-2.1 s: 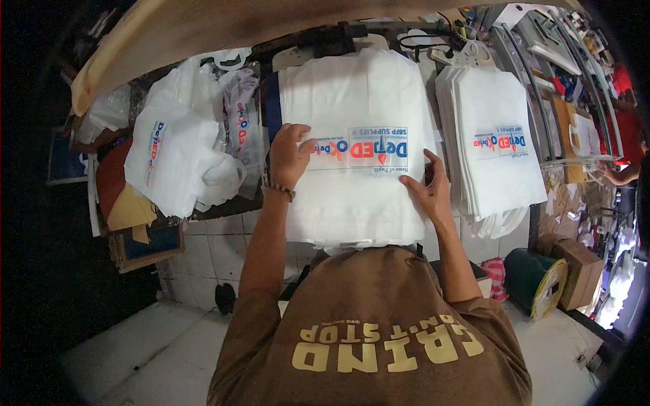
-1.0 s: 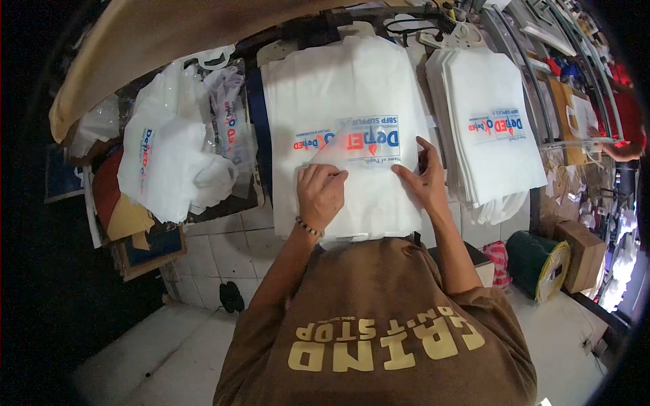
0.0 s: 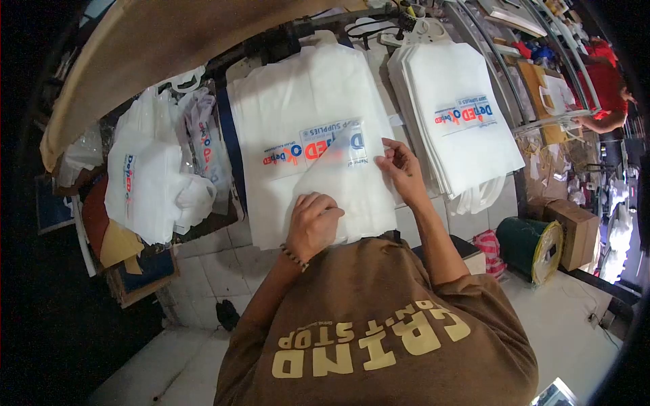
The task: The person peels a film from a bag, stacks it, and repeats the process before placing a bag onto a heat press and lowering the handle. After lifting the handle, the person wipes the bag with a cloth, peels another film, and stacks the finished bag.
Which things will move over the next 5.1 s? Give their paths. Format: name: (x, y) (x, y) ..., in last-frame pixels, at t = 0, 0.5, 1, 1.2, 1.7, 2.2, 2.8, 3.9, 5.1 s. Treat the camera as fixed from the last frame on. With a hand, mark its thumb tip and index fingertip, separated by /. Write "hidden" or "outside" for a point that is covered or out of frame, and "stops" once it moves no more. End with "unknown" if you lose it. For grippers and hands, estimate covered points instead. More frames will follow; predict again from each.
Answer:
white printed tote bag: (315, 147) (316, 149) (408, 113) (458, 97) (454, 113) (466, 111) stops
clear transfer film: (333, 175) (362, 258) hidden hidden hidden hidden hidden hidden hidden
clear transfer film: hidden hidden (307, 153) (307, 153) (307, 153) (307, 153) (307, 149) (308, 156) (348, 257)
left hand: (335, 215)/(340, 212) (325, 279)/(327, 274) (223, 272)/(225, 274) (236, 271)/(241, 275) (235, 274)/(234, 271) (271, 153)/(255, 138) (271, 153)/(256, 143) (306, 185)/(308, 182) (303, 278)/(298, 273)
right hand: (377, 158)/(381, 140) (373, 155)/(380, 140) (471, 107)/(475, 94) (499, 106)/(499, 98) (483, 108)/(491, 94) (350, 187)/(371, 141) (360, 179)/(373, 151) (367, 176)/(373, 160) (369, 176)/(378, 167)

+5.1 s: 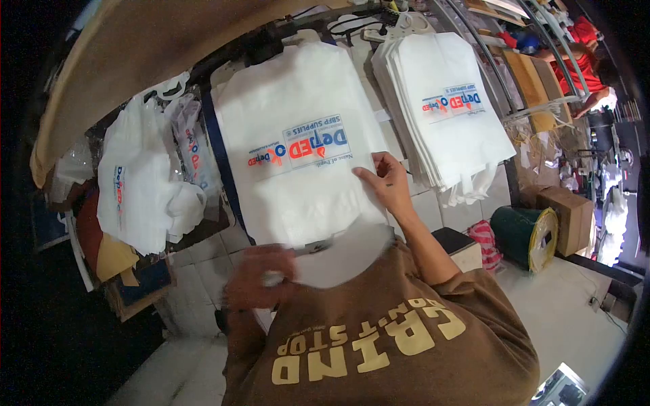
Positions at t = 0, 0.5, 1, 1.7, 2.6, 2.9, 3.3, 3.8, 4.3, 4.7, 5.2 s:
white printed tote bag: (300, 147) (367, 133) (445, 103) (445, 105) (445, 105) (445, 105) (445, 105) (445, 105) hidden hidden hidden
white printed tote bag: hidden (299, 148) (299, 148) (299, 148) (299, 148) (299, 148) (299, 148) (299, 148) (414, 95) (441, 101) (447, 101)
clear transfer film: hidden (258, 154) (258, 154) (297, 147) (298, 158) (307, 164) (317, 172) (353, 235) hidden hidden hidden
left hand: (296, 279)/(291, 275) (220, 243)/(211, 232) (284, 176)/(273, 154) (253, 156)/(244, 152) (305, 189)/(305, 191) (316, 196)/(316, 197) (329, 211)/(332, 208) (326, 274)/(328, 272) (215, 274)/(215, 274) (233, 285)/(235, 284) (249, 162)/(238, 148)
right hand: (358, 173)/(366, 163) (443, 122)/(441, 118) (486, 117)/(488, 114) (361, 172)/(367, 149) (362, 175)/(361, 156) (362, 177)/(361, 160) (362, 177)/(361, 158) (363, 177)/(362, 156) (482, 121)/(482, 96) (487, 127)/(486, 107) (347, 175)/(364, 129)

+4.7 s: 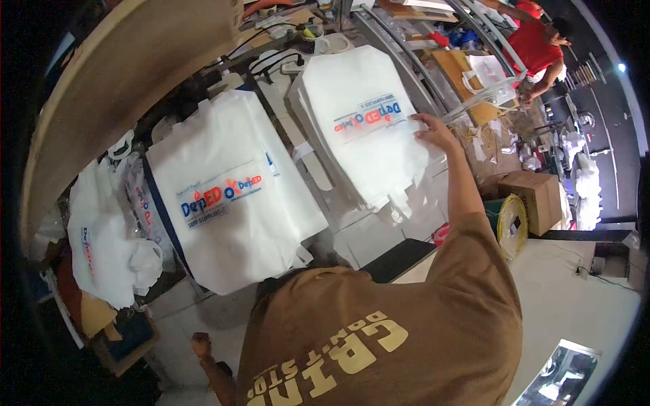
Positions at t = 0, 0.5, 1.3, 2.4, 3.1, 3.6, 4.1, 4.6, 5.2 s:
white printed tote bag: (366, 120) (343, 122) stops
left hand: (204, 329)/(205, 329) (183, 218)/(172, 206) (194, 206)/(178, 192) (198, 211)/(198, 207) (223, 226)/(223, 222) (221, 222)/(221, 218) (260, 202)/(253, 189) (253, 193)/(250, 189) (254, 191)/(249, 187)
right hand: (415, 135)/(412, 115) (265, 218)/(270, 172) (269, 218)/(276, 188) (271, 215)/(274, 190) (272, 214)/(277, 190) (273, 213)/(278, 190) (275, 206)/(275, 175) (280, 211)/(272, 188) (276, 212)/(270, 191)

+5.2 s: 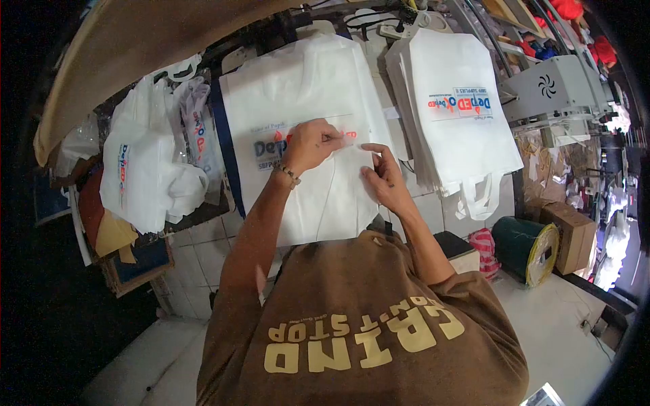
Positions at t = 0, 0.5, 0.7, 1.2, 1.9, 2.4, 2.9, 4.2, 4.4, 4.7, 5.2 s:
white printed tote bag: (300, 142) (300, 142) (300, 142) (300, 142) (374, 138) (556, 118) (458, 109) stops
clear transfer film: (307, 142) (309, 139) (310, 134) (304, 110) hidden hidden hidden hidden hidden hidden hidden
clear transfer film: hidden hidden hidden hidden (288, 147) (288, 147) (288, 147) (305, 142) (307, 139) (311, 139) (300, 151)
left hand: (341, 140)/(336, 136) (330, 124)/(326, 122) (324, 118)/(323, 117) (295, 91)/(293, 90) (182, 185)/(162, 161) (525, 58)/(516, 42) (420, 108)/(412, 105) (337, 116)/(339, 104) (333, 114)/(336, 111) (322, 142)/(326, 139) (300, 177)/(301, 174)
right hand: (363, 168)/(362, 145) (365, 170)/(359, 149) (365, 169)/(359, 149) (365, 169)/(358, 151) (463, 147)/(429, 130) unknown

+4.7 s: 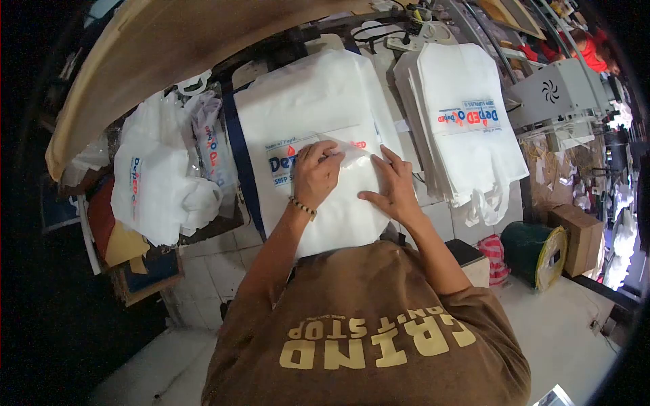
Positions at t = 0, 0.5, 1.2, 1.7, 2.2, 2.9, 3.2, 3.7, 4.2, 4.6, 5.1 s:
white printed tote bag: (315, 155) (315, 155) (315, 155) (323, 152) (484, 159) (463, 115) stops
clear transfer film: (327, 155) (316, 167) (298, 187) (263, 275) hidden hidden hidden hidden hidden hidden hidden
clear transfer film: hidden hidden hidden hidden (336, 172) (336, 172) (336, 172) (319, 171) (316, 171) (314, 174) (336, 195)
left hand: (337, 158)/(341, 155) (315, 191)/(317, 189) (293, 212)/(291, 215) (248, 269)/(247, 255) (502, 115)/(492, 100) (439, 111)/(425, 104) (316, 147)/(307, 130) (279, 172)/(268, 158) (285, 175)/(284, 174) (306, 193)/(307, 193) (343, 223)/(343, 224)
right hand: (363, 194)/(375, 154) (361, 195)/(374, 154) (361, 193)/(374, 154) (380, 170)/(392, 134) (567, 137)/(579, 108) (502, 150)/(510, 136) (473, 153)/(479, 143) (379, 205)/(388, 166) (380, 200)/(385, 177) stops

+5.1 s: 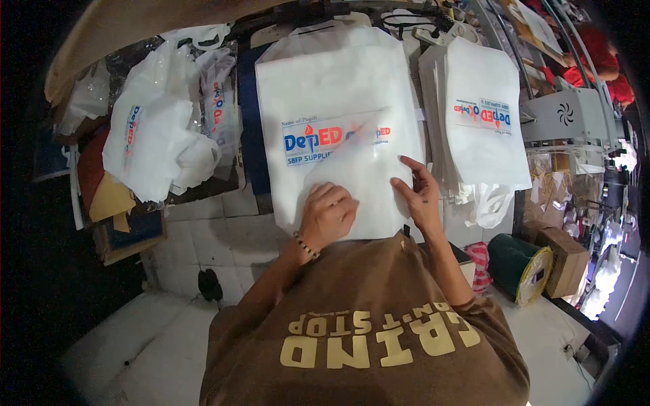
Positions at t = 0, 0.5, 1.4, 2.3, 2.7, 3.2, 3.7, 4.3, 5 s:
white printed tote bag: (337, 138) (340, 131) (495, 108) (484, 118) (484, 118) (484, 118) (484, 118) (484, 118) hidden
white printed tote bag: hidden hidden (338, 135) (338, 135) (338, 135) (338, 135) (338, 135) (456, 179) (480, 118)
clear transfer film: hidden hidden (336, 135) (336, 135) (338, 142) (335, 142) (358, 164) hidden hidden
left hand: (350, 199)/(350, 200) (263, 224)/(261, 182) (460, 81)/(448, 86) (301, 152)/(282, 126) (287, 135)/(282, 130) (308, 155)/(310, 153) (356, 203)/(358, 204) (458, 124)/(507, 82) (459, 97)/(447, 92)
right hand: (393, 179)/(401, 157) (406, 155)/(415, 134) (529, 150)/(539, 137) (406, 168)/(417, 145) (401, 176)/(411, 155) (402, 177)/(412, 159) (405, 175)/(412, 156) (533, 167)/(536, 167) (514, 154)/(527, 141)

